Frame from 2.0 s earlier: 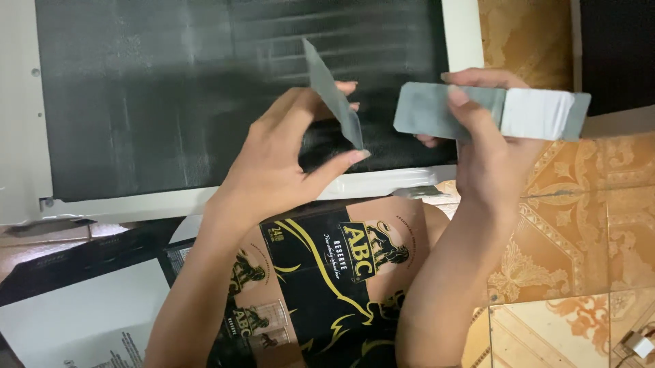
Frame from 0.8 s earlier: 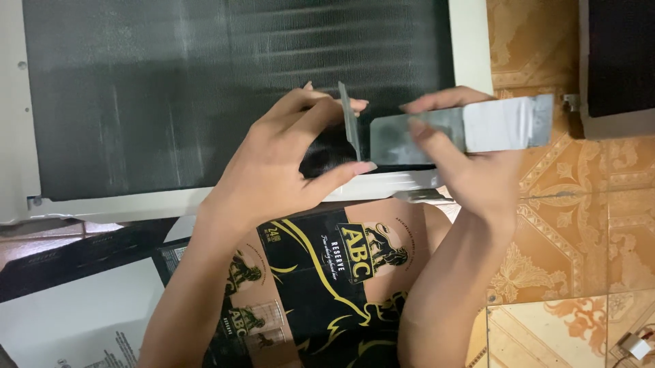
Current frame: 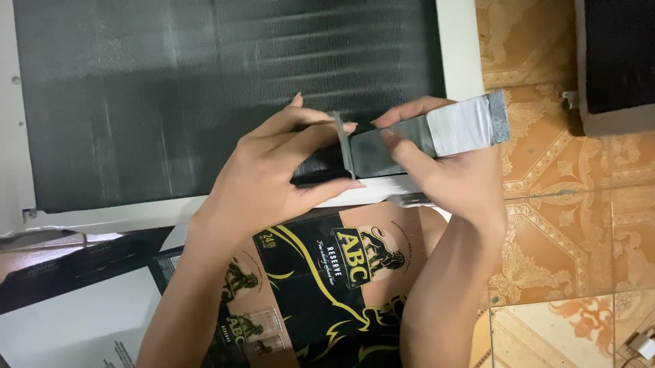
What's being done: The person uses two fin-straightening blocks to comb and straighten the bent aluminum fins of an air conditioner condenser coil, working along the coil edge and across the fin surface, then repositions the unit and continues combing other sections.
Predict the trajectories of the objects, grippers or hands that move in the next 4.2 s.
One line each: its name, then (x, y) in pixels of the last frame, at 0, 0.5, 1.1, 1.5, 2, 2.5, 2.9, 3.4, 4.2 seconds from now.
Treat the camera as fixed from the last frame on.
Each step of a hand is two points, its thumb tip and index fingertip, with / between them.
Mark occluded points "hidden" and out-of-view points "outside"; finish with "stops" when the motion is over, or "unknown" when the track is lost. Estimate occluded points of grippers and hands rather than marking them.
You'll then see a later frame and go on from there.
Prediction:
plain grey metal fin-straightening blade: (345, 146) (348, 142) (345, 141) (341, 142) (349, 145) (351, 146) (346, 147) (334, 145) (334, 138)
grey metal fin-straightening blade with white tape: (428, 135) (413, 119) (418, 132) (422, 130) (429, 133) (430, 134) (438, 134) (465, 134) (450, 140)
left hand: (351, 181)/(347, 130) (355, 186)/(355, 130) (350, 182)/(348, 129) (345, 181)/(338, 129) (348, 180)/(336, 133) (341, 182)/(335, 134) (343, 180)/(333, 132) (347, 185)/(343, 125) (350, 184)/(345, 118)
right hand: (393, 144)/(386, 126) (385, 138)/(378, 128) (387, 137)/(381, 125) (387, 135)/(378, 122) (388, 135)/(382, 120) (390, 137)/(384, 123) (395, 134)/(395, 118) (422, 131)/(420, 117) (405, 145)/(403, 126)

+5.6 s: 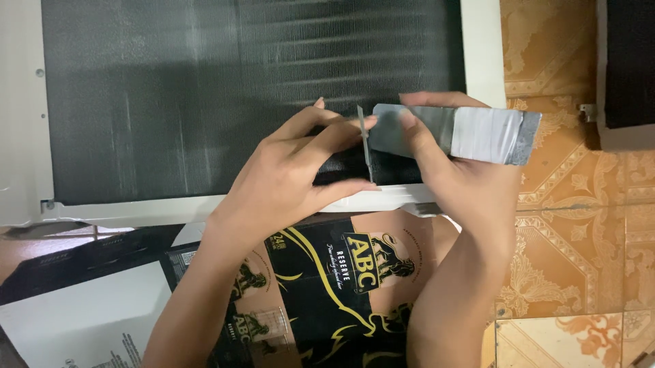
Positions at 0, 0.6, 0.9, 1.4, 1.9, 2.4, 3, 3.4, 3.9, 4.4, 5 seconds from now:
plain grey metal fin-straightening blade: (365, 144) (363, 138) (352, 142) (372, 142) (377, 142) (368, 142) (357, 144) (362, 138) (371, 139) (357, 134) (367, 134)
grey metal fin-straightening blade with white tape: (453, 132) (403, 107) (394, 119) (425, 141) (427, 133) (439, 141) (480, 121) (458, 128) (447, 129) (389, 111) (402, 122)
left hand: (369, 187)/(371, 122) (372, 183)/(357, 135) (364, 177)/(358, 133) (367, 188)/(359, 136) (373, 192)/(361, 134) (369, 187)/(357, 140) (371, 190)/(363, 133) (372, 188)/(359, 130) (373, 190)/(363, 134) (376, 188)/(359, 142) (373, 189)/(362, 134)
right hand: (407, 122)/(413, 105) (385, 121)/(385, 114) (384, 137)/(383, 131) (397, 146)/(389, 138) (397, 147)/(384, 139) (402, 145)/(391, 131) (442, 108)/(438, 99) (421, 118)/(417, 105) (409, 122)/(408, 106) (384, 125)/(384, 122) (388, 129)/(380, 119)

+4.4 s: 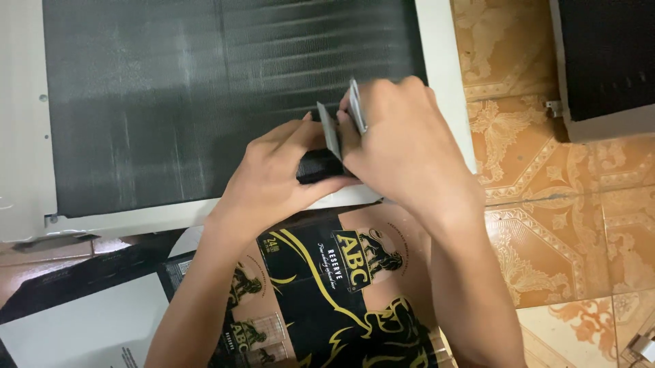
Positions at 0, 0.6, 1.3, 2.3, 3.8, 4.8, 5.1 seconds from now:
plain grey metal fin-straightening blade: (330, 133) (339, 133) (341, 134) (336, 135) (322, 135) (340, 141) (348, 141)
grey metal fin-straightening blade with white tape: (354, 109) (365, 116) (368, 110) (411, 128) (348, 123) (406, 136) (461, 115)
right hand: (351, 122)/(352, 120) (354, 123)/(346, 116) (352, 122)/(347, 123) (379, 127)/(374, 115) (351, 142)/(352, 142) (373, 146)/(365, 132) (419, 107)/(418, 98)

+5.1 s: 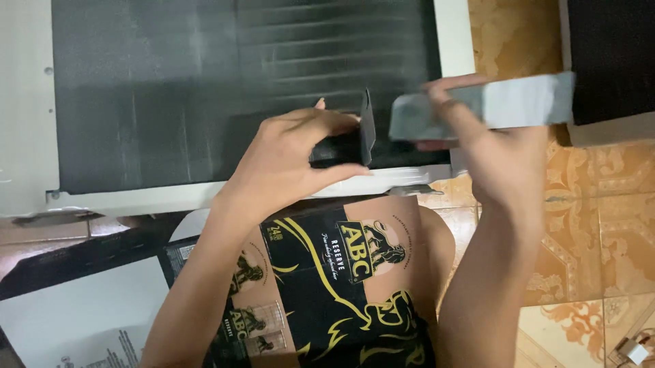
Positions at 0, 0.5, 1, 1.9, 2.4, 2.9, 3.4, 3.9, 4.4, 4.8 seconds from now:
plain grey metal fin-straightening blade: (367, 127) (342, 101) (346, 112) (356, 136) (356, 135) (356, 137) (362, 133) (370, 135) (373, 136) (366, 136)
grey metal fin-straightening blade with white tape: (482, 107) (487, 116) (456, 127) (432, 133) (432, 131) (418, 124) (428, 130) (432, 131) (430, 134) (438, 131)
left hand: (361, 172)/(355, 122) (361, 163)/(352, 92) (357, 165)/(350, 101) (360, 176)/(357, 118) (360, 179)/(356, 123) (358, 177)/(354, 125) (360, 171)/(354, 120) (364, 172)/(351, 124) (362, 173)/(348, 124) (356, 173)/(350, 119)
right hand: (441, 97)/(440, 88) (485, 109)/(466, 83) (442, 128)/(440, 100) (413, 122)/(406, 122) (414, 117)/(407, 117) (393, 117)/(396, 117) (394, 125)/(395, 126) (397, 123)/(398, 126) (394, 126)/(394, 123) (396, 122)/(400, 121)

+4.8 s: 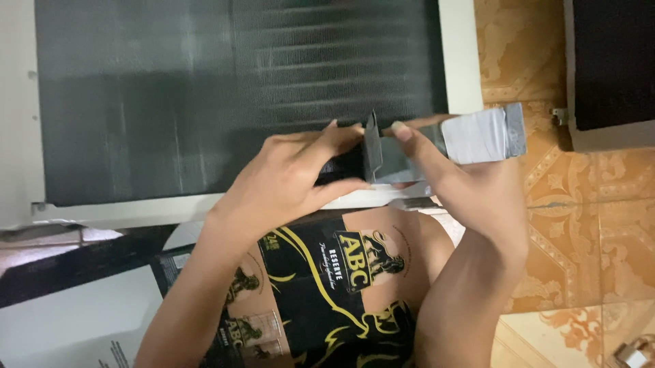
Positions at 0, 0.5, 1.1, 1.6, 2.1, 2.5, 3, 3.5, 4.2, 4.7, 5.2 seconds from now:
plain grey metal fin-straightening blade: (372, 146) (356, 141) (352, 143) (356, 137) (363, 143) (366, 143) (369, 148) (372, 149) (382, 149) (373, 152) (358, 144)
grey metal fin-straightening blade with white tape: (447, 142) (468, 139) (449, 145) (442, 146) (442, 139) (441, 141) (440, 141) (439, 142) (446, 144) (470, 142) (451, 146)
right hand: (404, 132)/(408, 130) (429, 120)/(433, 118) (413, 129)/(413, 132) (406, 132)/(412, 135) (411, 125)/(408, 132) (407, 130)/(408, 133) (404, 130)/(403, 135) (401, 132)/(403, 137) (407, 136)/(410, 134) (434, 128)/(440, 121) (418, 132)/(418, 138)

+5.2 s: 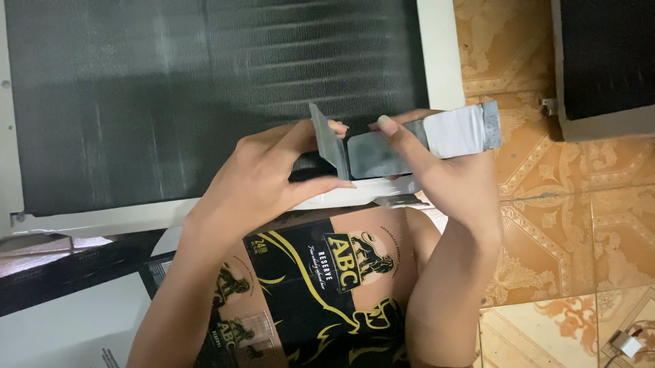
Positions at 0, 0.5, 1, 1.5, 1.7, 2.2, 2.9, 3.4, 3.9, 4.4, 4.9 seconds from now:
plain grey metal fin-straightening blade: (330, 142) (335, 147) (362, 149) (367, 148) (364, 152) (152, 66) (280, 232) (263, 295) (295, 279) (219, 285) outside
grey metal fin-straightening blade with white tape: (424, 140) (417, 141) (422, 140) (426, 141) (444, 137) (466, 120) (467, 133) (508, 140) (517, 147) (522, 147) (524, 144)
left hand: (344, 188)/(335, 129) (344, 189)/(337, 133) (345, 187)/(334, 134) (343, 186)/(334, 133) (337, 184)/(331, 134) (254, 135)/(194, 69) (303, 244)/(288, 210) (299, 279)/(291, 273) (324, 254)/(323, 258) (289, 276)/(241, 255) (56, 227)/(7, 187)
right hand: (390, 127)/(392, 134) (381, 132)/(384, 132) (386, 131)/(387, 128) (402, 138)/(399, 128) (410, 129)/(414, 120) (427, 102)/(450, 74) (439, 118)/(465, 97) (479, 120)/(498, 96) (495, 122)/(519, 92) (501, 120)/(526, 89) (495, 118)/(528, 79)

